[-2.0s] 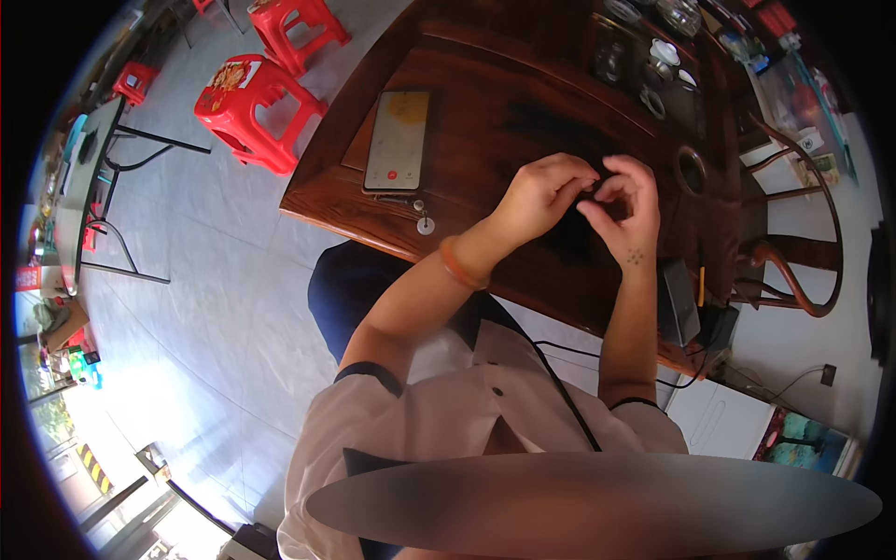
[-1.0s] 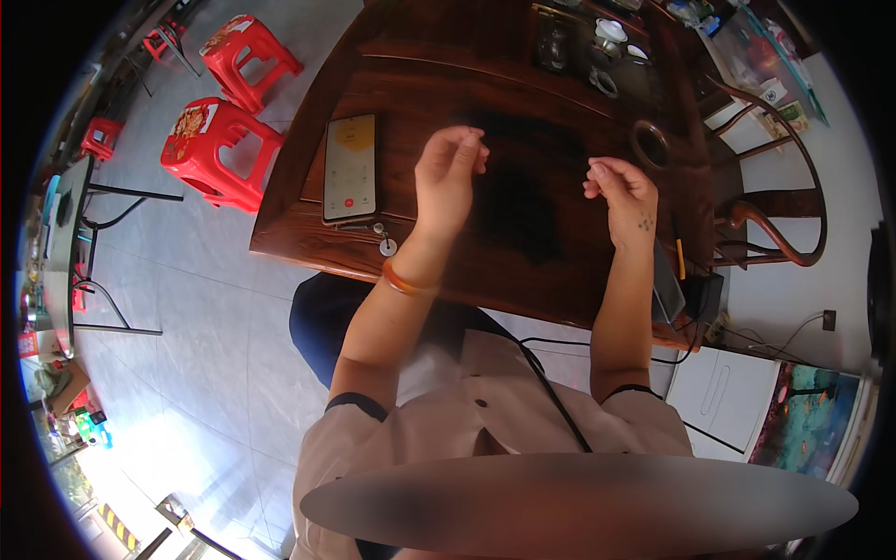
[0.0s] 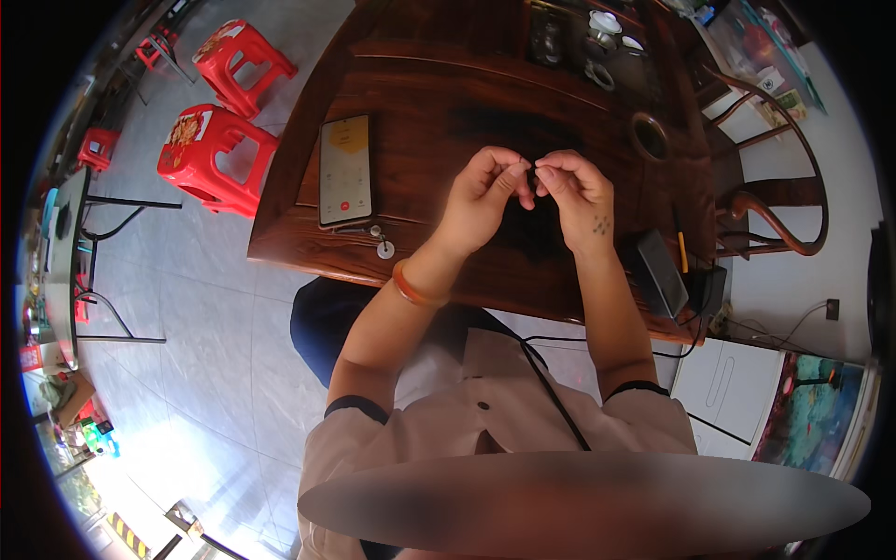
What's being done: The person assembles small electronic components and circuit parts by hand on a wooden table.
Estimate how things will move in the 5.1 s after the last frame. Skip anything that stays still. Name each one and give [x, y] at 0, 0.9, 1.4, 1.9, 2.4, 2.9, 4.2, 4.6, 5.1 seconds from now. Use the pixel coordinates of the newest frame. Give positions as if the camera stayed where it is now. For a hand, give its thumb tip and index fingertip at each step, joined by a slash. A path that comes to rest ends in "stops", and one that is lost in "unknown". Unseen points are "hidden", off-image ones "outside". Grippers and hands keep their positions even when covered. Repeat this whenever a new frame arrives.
left hand: [517, 167]/[520, 166] [528, 180]/[532, 177] [515, 176]/[519, 170] [515, 174]/[517, 168] [522, 184]/[526, 179] [521, 188]/[526, 182] [525, 187]/[525, 189] [530, 182]/[543, 174] [526, 184]/[530, 176]
right hand: [538, 172]/[539, 163] [540, 175]/[541, 166] [539, 175]/[540, 162] [535, 177]/[536, 172] [537, 171]/[538, 164] [533, 187]/[545, 182] [554, 178]/[552, 165] [545, 184]/[546, 173] [535, 185]/[536, 168]

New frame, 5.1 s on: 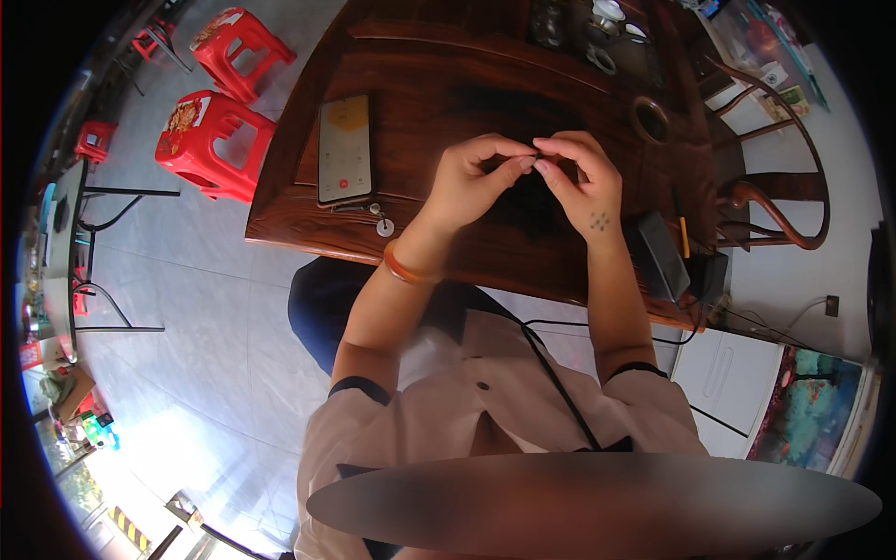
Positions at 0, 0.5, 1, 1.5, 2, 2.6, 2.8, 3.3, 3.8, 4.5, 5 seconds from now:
thin black cord with small connector: hidden hidden hidden [525, 143] [514, 124] [531, 138] [532, 143] [537, 151] [533, 148] [528, 150] [535, 164]
left hand: [527, 162]/[531, 155] [528, 162]/[528, 156] [516, 174]/[517, 170] [526, 153]/[530, 129] [460, 111]/[478, 106] [512, 144]/[514, 136] [517, 152]/[521, 136] [528, 161]/[532, 153] [522, 155]/[522, 151] [521, 165]/[523, 157] [523, 169]/[529, 162]
right hand: [536, 164]/[538, 147] [542, 161]/[545, 148] [565, 147]/[568, 144] [529, 151]/[538, 143] [548, 150]/[548, 140] [545, 148]/[545, 132] [543, 152]/[543, 137] [540, 159]/[543, 140] [542, 157]/[545, 139] [539, 154]/[534, 150] [535, 169]/[546, 162]

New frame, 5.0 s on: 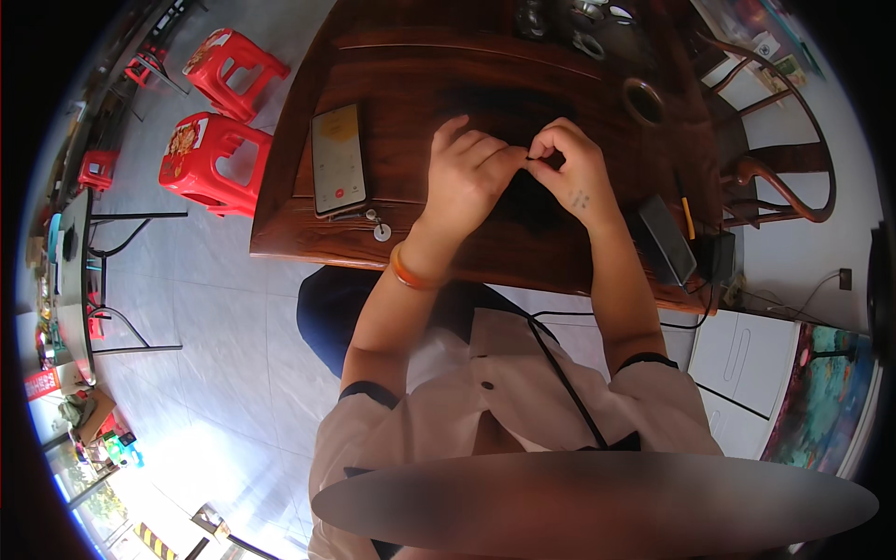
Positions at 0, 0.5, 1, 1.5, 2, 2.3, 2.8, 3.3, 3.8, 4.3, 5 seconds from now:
thin black cord with small connector: [528, 157] [529, 149] [532, 150] [525, 136] hidden hidden hidden hidden hidden hidden hidden
thin black cord with small connector: hidden hidden hidden hidden hidden hidden [515, 126] [523, 139] [506, 99] [523, 123] [548, 117]
left hand: [516, 164]/[520, 155] [514, 152]/[514, 147] [513, 161]/[511, 164] [506, 155]/[503, 152] [498, 148]/[495, 145] [495, 137]/[494, 134] [512, 141]/[513, 111] [503, 137]/[510, 128] [415, 99]/[417, 92] [502, 129]/[504, 123] [546, 132]/[546, 119]
right hand: [528, 162]/[538, 154] [543, 142]/[535, 147] [542, 150]/[541, 142] [532, 140]/[530, 135] [569, 131]/[572, 128] [557, 124]/[557, 120] [522, 137]/[527, 131] [500, 177]/[507, 102] [575, 110]/[571, 104] [540, 133]/[539, 121] [554, 121]/[551, 110]

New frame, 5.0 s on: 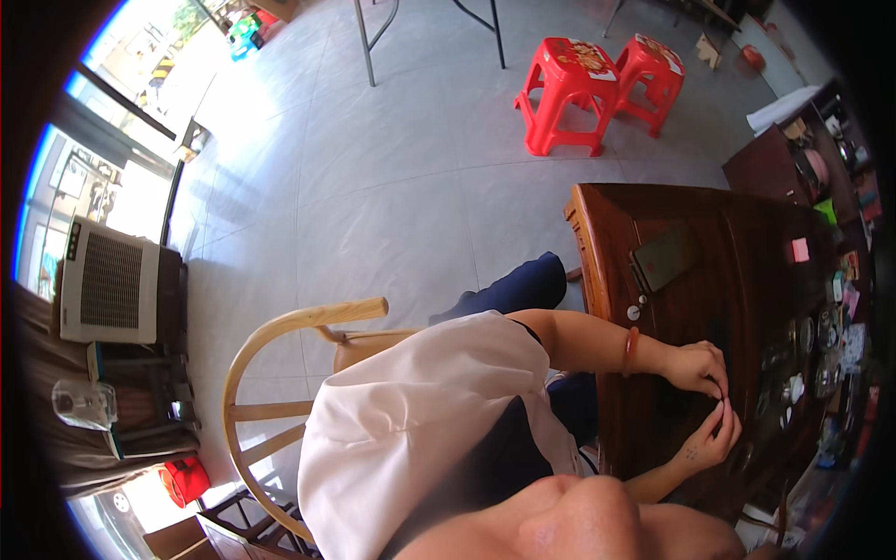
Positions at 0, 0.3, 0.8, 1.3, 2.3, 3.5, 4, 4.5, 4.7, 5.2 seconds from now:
thin black cord with small connector: [724, 399] [724, 396] [720, 394] [710, 400] stops
left hand: [712, 401]/[720, 398] [715, 398]/[718, 395] [712, 395]/[711, 393] [706, 399]/[703, 396] [696, 388]/[697, 385] stops
right hand: [724, 405]/[730, 400] [725, 403]/[731, 398] [718, 402]/[722, 396] [708, 406]/[711, 404] [699, 395]/[702, 399] [706, 400]/[701, 397] [707, 403]/[714, 396] [703, 402]/[707, 398] stops

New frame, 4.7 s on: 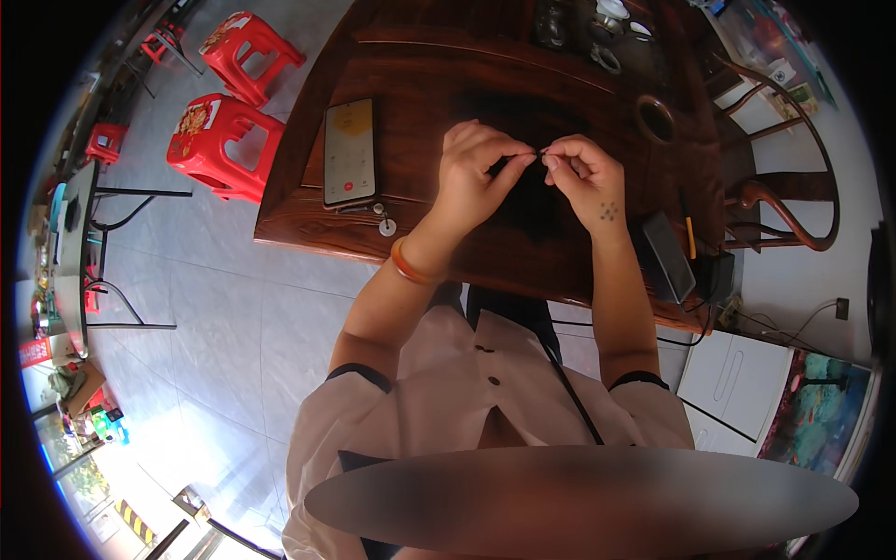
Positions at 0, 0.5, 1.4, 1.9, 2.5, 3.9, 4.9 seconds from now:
left hand: [530, 159]/[525, 155] [529, 161]/[525, 156] [534, 166]/[534, 162] [528, 170]/[527, 168] [524, 158]/[524, 150] [518, 169]/[517, 164] [516, 147]/[521, 126]
right hand: [546, 160]/[546, 153] [546, 161]/[549, 154] [539, 168]/[539, 153] [557, 160]/[557, 146] [552, 151]/[556, 143] [572, 147]/[573, 145] [553, 145]/[554, 139]

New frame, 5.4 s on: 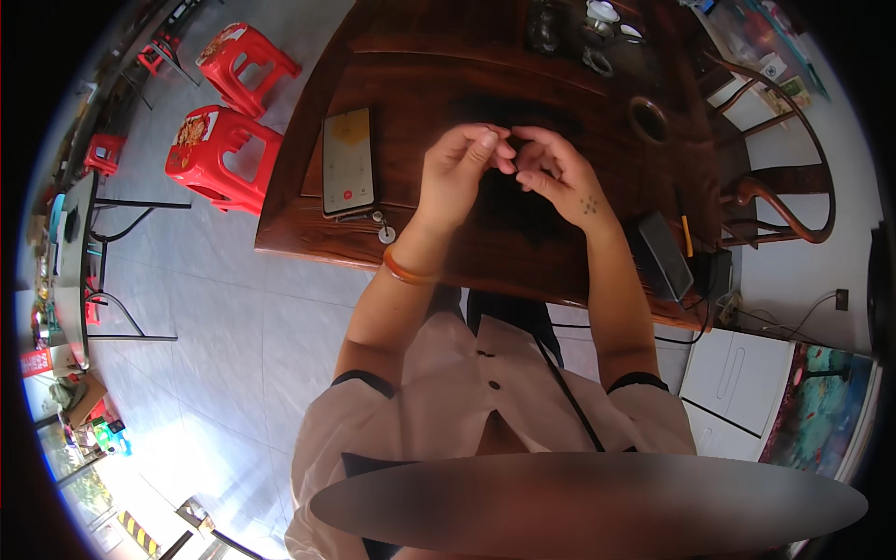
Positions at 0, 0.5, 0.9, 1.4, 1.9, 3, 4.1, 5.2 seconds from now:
thin black cord with small connector: [510, 134] [516, 133] [542, 126] [516, 136] [530, 136] [533, 154] [528, 151] [535, 168]
left hand: [488, 136]/[501, 132] [477, 125]/[496, 123] [494, 132]/[507, 134] [469, 123]/[488, 124] [492, 134]/[500, 135] [529, 165]/[528, 154] [520, 156]/[518, 154] [522, 171]/[526, 166]
right hand: [519, 184]/[517, 135] [538, 142]/[531, 131] [589, 127]/[587, 113] [544, 154]/[538, 148] [559, 144]/[554, 134] [539, 159]/[539, 147] [535, 160]/[536, 148] [533, 172]/[545, 168]

